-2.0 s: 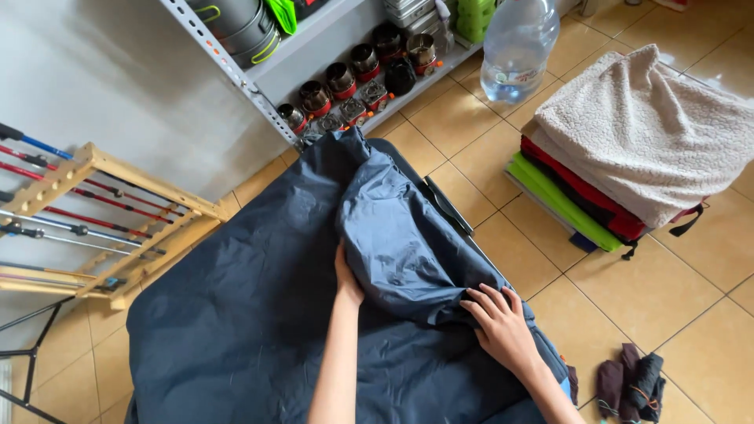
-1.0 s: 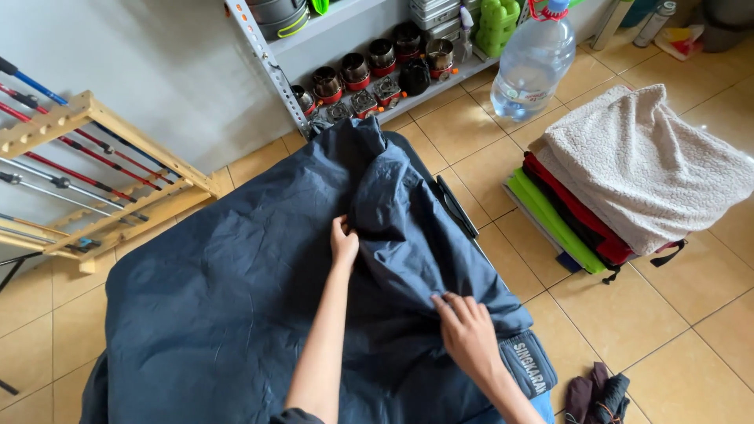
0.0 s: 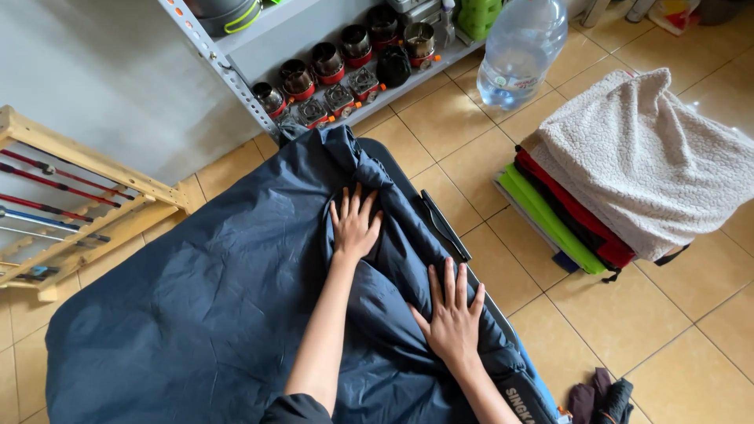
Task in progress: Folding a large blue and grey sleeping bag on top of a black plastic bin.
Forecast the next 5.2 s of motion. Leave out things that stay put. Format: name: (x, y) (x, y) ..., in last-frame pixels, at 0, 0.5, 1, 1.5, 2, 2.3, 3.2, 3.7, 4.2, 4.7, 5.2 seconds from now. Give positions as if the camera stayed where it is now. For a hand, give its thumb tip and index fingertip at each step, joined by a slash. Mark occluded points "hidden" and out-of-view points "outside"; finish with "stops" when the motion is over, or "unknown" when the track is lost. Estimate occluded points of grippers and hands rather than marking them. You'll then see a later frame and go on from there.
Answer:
dark blue-grey sleeping bag: (271, 300) (269, 317) (279, 362) (264, 383) (246, 389) outside outside outside outside outside outside
left hand: (382, 215)/(375, 191) (382, 252)/(376, 224) (259, 307)/(262, 290) outside outside outside outside outside outside outside outside
right hand: (408, 306)/(433, 266) (397, 328)/(414, 283) (402, 334)/(416, 289) (385, 384)/(383, 343) outside/(219, 408) outside/(193, 422) outside/(188, 413) outside/(159, 405) outside outside (358, 408)/(354, 387)

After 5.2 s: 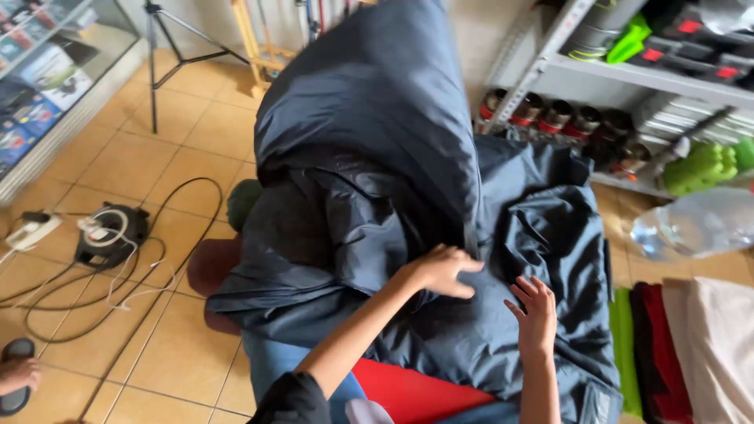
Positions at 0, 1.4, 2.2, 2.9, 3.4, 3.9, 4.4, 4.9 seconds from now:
dark blue-grey sleeping bag: (406, 218) (470, 225) (466, 249) (455, 254) (446, 250) (443, 247) (472, 178) (512, 77)
left hand: (471, 288)/(476, 269) (252, 263)/(257, 243) (221, 285)/(224, 264) (214, 292)/(217, 278) (206, 318)/(204, 308) (213, 300)/(218, 296) (302, 91)/(290, 87) (251, 25)/(241, 25)
right hand: (538, 288)/(530, 280) (721, 212)/(748, 201) (659, 305)/(694, 312) (652, 343)/(679, 366) (638, 385)/(623, 391) (603, 391)/(598, 391) (657, 209)/(647, 220) outside

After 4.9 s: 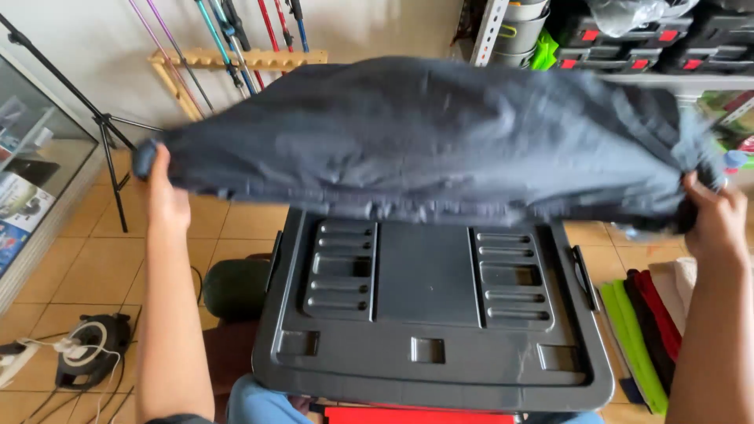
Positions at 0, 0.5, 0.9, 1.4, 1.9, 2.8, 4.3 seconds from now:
dark blue-grey sleeping bag: (424, 141) (419, 263) (424, 283) (423, 303) (451, 302) (428, 304) (433, 276)
left hand: (167, 149)/(161, 147) (223, 302)/(205, 307) (215, 382)/(199, 389) (230, 411)/(225, 394) (280, 402)/(277, 377) (344, 370)/(340, 347) (309, 291)/(309, 269)
right hand: (683, 174)/(692, 167) (607, 309)/(626, 311) (633, 366)/(644, 361) (627, 386)/(634, 404) (694, 371)/(714, 396) (455, 378)/(461, 348) (530, 306)/(549, 282)

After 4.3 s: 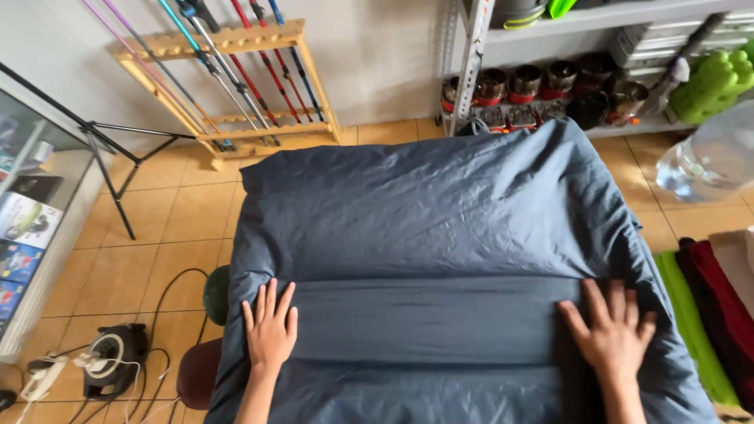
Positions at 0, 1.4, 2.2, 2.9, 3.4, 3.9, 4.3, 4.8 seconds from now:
dark blue-grey sleeping bag: (436, 283) (436, 245) (428, 236) (433, 238) (429, 275) (429, 304) (420, 274) (421, 84)
left hand: (296, 308)/(293, 284) (303, 223)/(297, 203) (302, 186)/(296, 169) (271, 225)/(270, 210) (238, 338)/(234, 344) unknown
right hand: (557, 312)/(581, 282) (538, 213)/(557, 197) (478, 170)/(494, 147) (528, 211)/(536, 188) (654, 354)/(677, 345) (651, 410)/(654, 389) (577, 275)/(585, 254) (732, 96)/outside

